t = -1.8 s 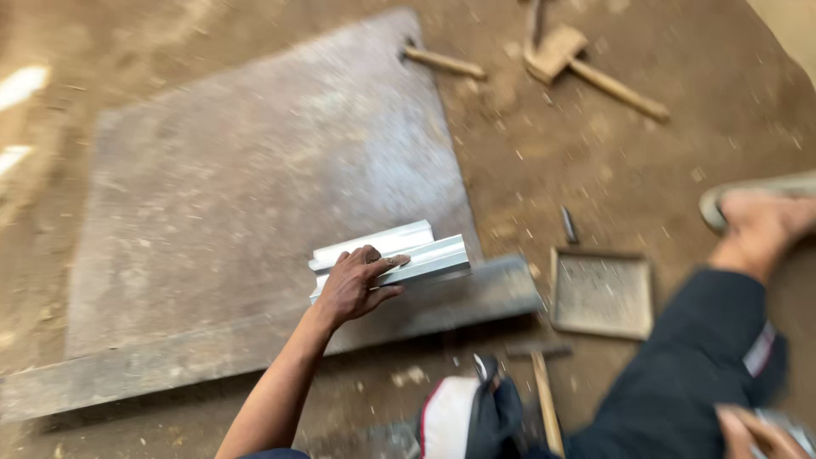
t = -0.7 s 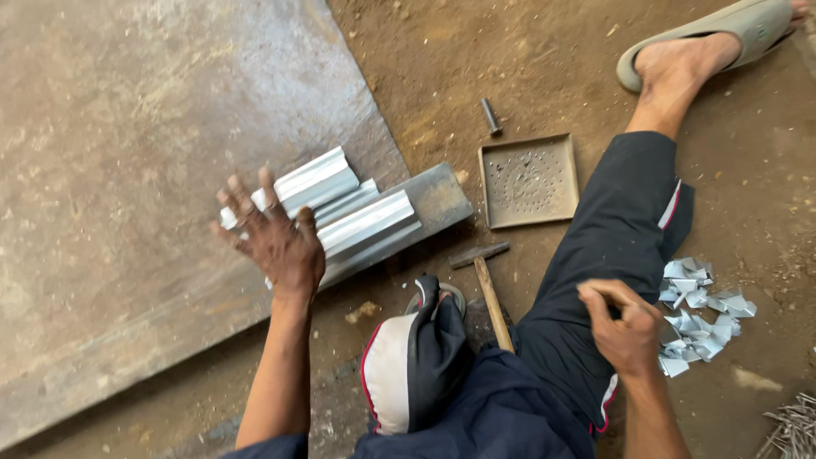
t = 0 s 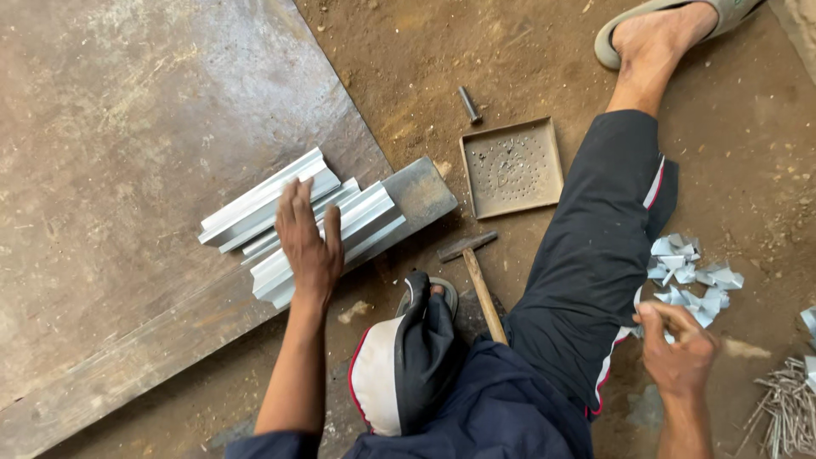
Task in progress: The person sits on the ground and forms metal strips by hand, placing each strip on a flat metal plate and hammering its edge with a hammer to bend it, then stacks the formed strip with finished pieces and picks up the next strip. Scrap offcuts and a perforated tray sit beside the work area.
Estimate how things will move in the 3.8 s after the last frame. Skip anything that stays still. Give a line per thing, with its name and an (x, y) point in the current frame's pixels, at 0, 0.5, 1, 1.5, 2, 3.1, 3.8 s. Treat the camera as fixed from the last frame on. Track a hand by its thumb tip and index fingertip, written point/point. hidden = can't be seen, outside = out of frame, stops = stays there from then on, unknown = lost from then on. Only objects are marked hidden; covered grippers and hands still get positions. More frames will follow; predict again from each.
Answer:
left hand: (341, 210)/(314, 181) (355, 260)/(339, 234) (403, 273)/(404, 262) (430, 273)/(430, 263) (421, 275)/(419, 264) (464, 280)/(466, 269) (447, 260)/(447, 249)
right hand: (645, 305)/(642, 304) (685, 314)/(679, 319) (647, 326)/(648, 320) (666, 236)/(668, 218) (617, 206)/(623, 189) (477, 272)/(453, 254) (592, 181)/(602, 170)

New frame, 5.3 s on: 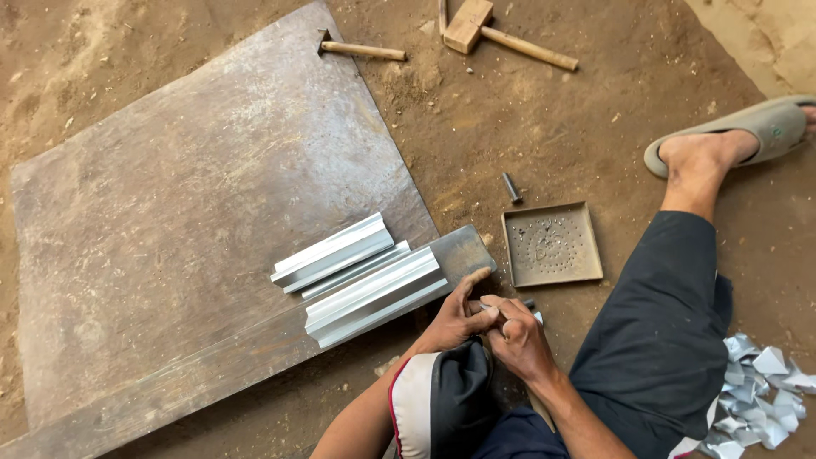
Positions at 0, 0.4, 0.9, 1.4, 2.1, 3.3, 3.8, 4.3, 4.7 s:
folded silver metal channel: (376, 297) (376, 297) (376, 297) (376, 297) (420, 278) (421, 270) stops
wooden-handled cross-peen hammer: (542, 408) (542, 408) (542, 408) (542, 408) (542, 408) (541, 365) (544, 289) (543, 345) (503, 356)
small silver sheet-metal piece: (486, 307) (481, 304) (491, 290) (489, 291) (494, 251) hidden hidden hidden hidden
left hand: (491, 311)/(488, 272) (489, 307)/(485, 270) (489, 297)/(489, 301) (456, 297)/(444, 281) (465, 269)/(456, 246) (492, 250)/(488, 224) (486, 247)/(484, 222) (482, 253)/(492, 224) (480, 256)/(485, 237)
right hand: (490, 323)/(485, 303) (484, 318)/(481, 295) (495, 304)/(494, 279) (491, 302)/(492, 278) (492, 265)/(486, 244) (516, 348)/(524, 352) (537, 268)/(540, 296) (521, 323)/(530, 344) (525, 276)/(526, 273)

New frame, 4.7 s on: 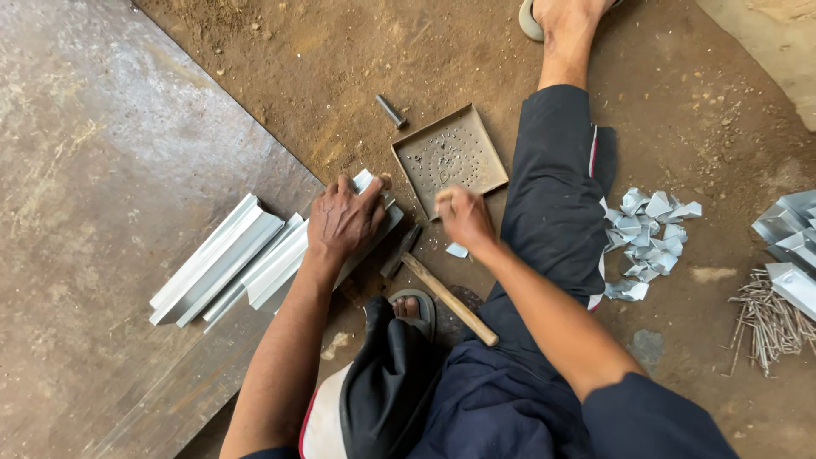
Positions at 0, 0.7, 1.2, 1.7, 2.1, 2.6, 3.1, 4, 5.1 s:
folded silver metal channel: (323, 244) (310, 235) (314, 227) (314, 224) (316, 230) (314, 232) (315, 233) (312, 233) (348, 270)
wooden-handled cross-peen hammer: (441, 292) (441, 292) (441, 292) (441, 292) (450, 299) (405, 226) (411, 246) (401, 224) (474, 248)
left hand: (381, 207)/(379, 183) (370, 188)/(371, 178) (347, 159)/(356, 158) (344, 158)/(357, 161) (352, 165)/(367, 168) (352, 159)/(370, 166) (348, 157)/(368, 166) (343, 153)/(357, 157) (383, 246)/(397, 219)
right hand: (435, 207)/(436, 202) (416, 181)/(414, 179) (380, 198)/(376, 195) (396, 215)/(399, 207) (439, 308)/(451, 312) (408, 237)/(416, 248) (414, 241)/(411, 281) (405, 245)/(418, 253) (465, 251)/(483, 264)

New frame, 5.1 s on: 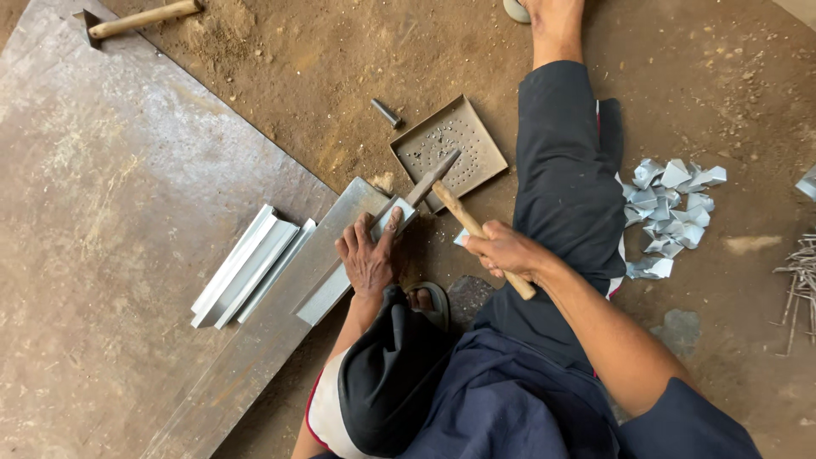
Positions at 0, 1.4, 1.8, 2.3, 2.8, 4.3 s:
wooden-handled cross-peen hammer: (474, 231) (453, 271) (453, 271) (453, 271) (453, 271) (434, 236)
left hand: (387, 238)/(396, 210) (390, 235)/(390, 208) (398, 247)/(400, 220) (398, 258)/(407, 229) (387, 235)/(383, 208) (394, 231)/(383, 186)
right hand: (465, 235)/(484, 247) (411, 163)/(411, 170) (413, 203)/(409, 201) (397, 207)/(390, 203) (395, 202)/(393, 193) (446, 255)/(454, 267)

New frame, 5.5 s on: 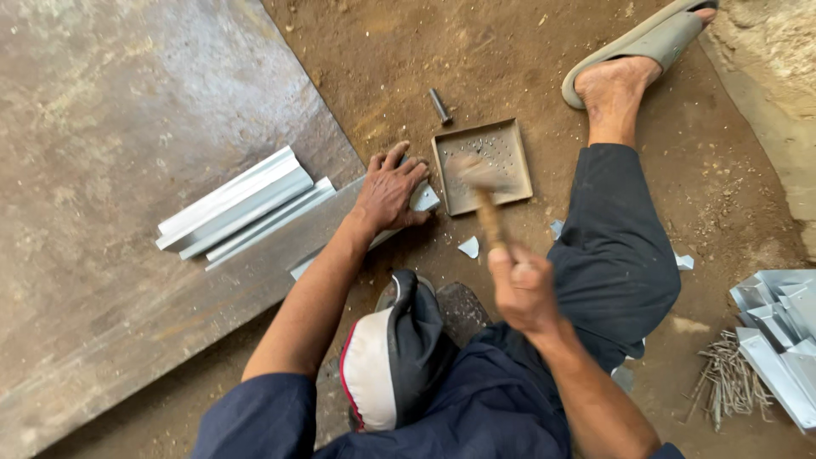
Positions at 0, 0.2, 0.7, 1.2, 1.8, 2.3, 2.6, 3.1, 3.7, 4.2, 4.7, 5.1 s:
folded silver metal channel: (366, 232) (367, 231) (373, 229) (423, 197) (338, 229) (341, 234) stops
wooden-handled cross-peen hammer: (492, 228) (662, 353) (482, 286) (465, 299) stops
small silver sheet-metal piece: (469, 247) (469, 247) (469, 247) (469, 247) (469, 247) (473, 250) (466, 250) (449, 252) (432, 258) (431, 253) (443, 242) (443, 236)
left hand: (422, 219)/(424, 171) (422, 220)/(423, 172) (422, 213)/(410, 178) (404, 195)/(399, 194) (341, 290)/(339, 286) (352, 242)/(342, 222) (373, 252)/(368, 241) (440, 254)/(439, 233) (441, 260)/(436, 222) (445, 257)/(433, 212) (441, 253)/(441, 255) (423, 251)/(417, 241)
right hand: (498, 255)/(493, 268) (557, 309)/(541, 298) (467, 292)/(483, 306) (444, 256)/(460, 220) (368, 225)/(369, 230) (476, 250)/(482, 252) (473, 252)/(473, 256) (455, 269)/(465, 246) (437, 273)/(438, 253) (436, 270)/(437, 250) (445, 252)/(449, 229) (443, 247)/(445, 221)

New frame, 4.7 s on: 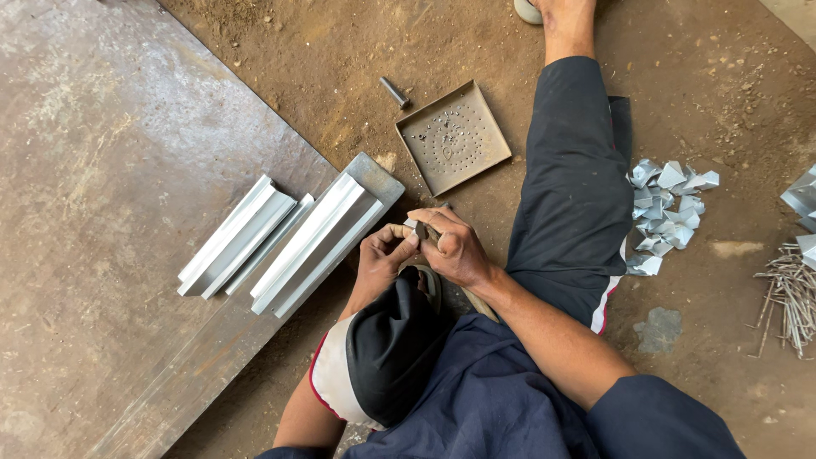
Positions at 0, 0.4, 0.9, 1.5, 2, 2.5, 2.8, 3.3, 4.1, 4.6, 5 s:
folded silver metal channel: (315, 245) (315, 245) (329, 224) (327, 226) (330, 221) (333, 217) (333, 219) (332, 220) stops
wooden-handled cross-peen hammer: (467, 288) (467, 288) (467, 288) (467, 288) (460, 265) (457, 182) (449, 189) (456, 198) (441, 256) stops
small silver sheet-metal piece: (412, 226) (410, 220) (384, 163) hidden hidden hidden hidden hidden hidden hidden hidden
left hand: (415, 237)/(416, 239) (395, 239)/(388, 231) (371, 210)/(346, 184) (368, 203)/(350, 184) (389, 182)/(375, 143) (383, 168)/(375, 141) (381, 172)/(371, 143) (380, 175)/(374, 143) (379, 176)/(378, 155) stops
right hand: (418, 236)/(415, 212) (415, 231)/(408, 204) (385, 181)/(369, 158) (386, 205)/(378, 164) (443, 268)/(460, 273) (453, 175)/(461, 208) (445, 177)/(459, 207) (449, 190)/(462, 216) (443, 126)/(442, 128) (436, 122)/(438, 130) (452, 129)/(458, 144)

